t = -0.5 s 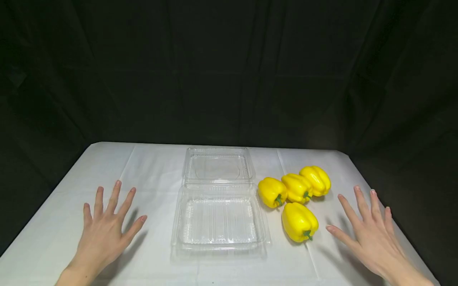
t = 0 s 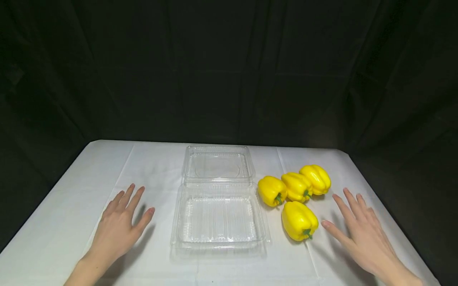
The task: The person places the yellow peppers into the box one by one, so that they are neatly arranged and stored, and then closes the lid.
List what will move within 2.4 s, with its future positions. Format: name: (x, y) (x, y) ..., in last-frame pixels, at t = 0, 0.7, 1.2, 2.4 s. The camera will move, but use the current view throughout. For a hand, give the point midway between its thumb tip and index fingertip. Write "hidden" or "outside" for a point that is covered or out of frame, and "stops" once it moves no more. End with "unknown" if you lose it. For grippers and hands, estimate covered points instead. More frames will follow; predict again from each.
left hand: (160, 196) (171, 195) (182, 199) (188, 207)
right hand: (332, 205) (317, 201) (310, 201) (301, 210)

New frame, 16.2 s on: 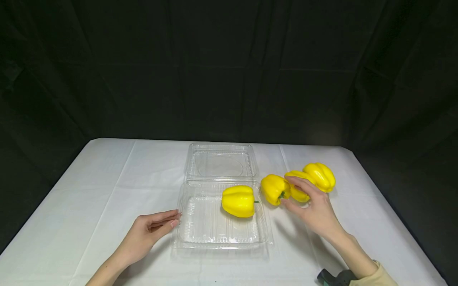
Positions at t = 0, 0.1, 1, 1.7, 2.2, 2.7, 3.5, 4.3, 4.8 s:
right hand: (290, 188) (290, 188) (285, 187) (284, 187) (284, 189) (286, 188) (291, 184) (289, 182) (282, 181)

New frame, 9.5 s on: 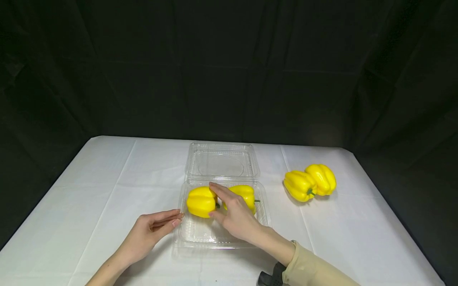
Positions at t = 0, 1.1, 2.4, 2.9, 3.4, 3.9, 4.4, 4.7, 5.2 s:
right hand: (219, 196) (221, 196) (235, 201) (246, 201) (260, 199) (271, 196) (281, 193) (285, 190) (290, 187)

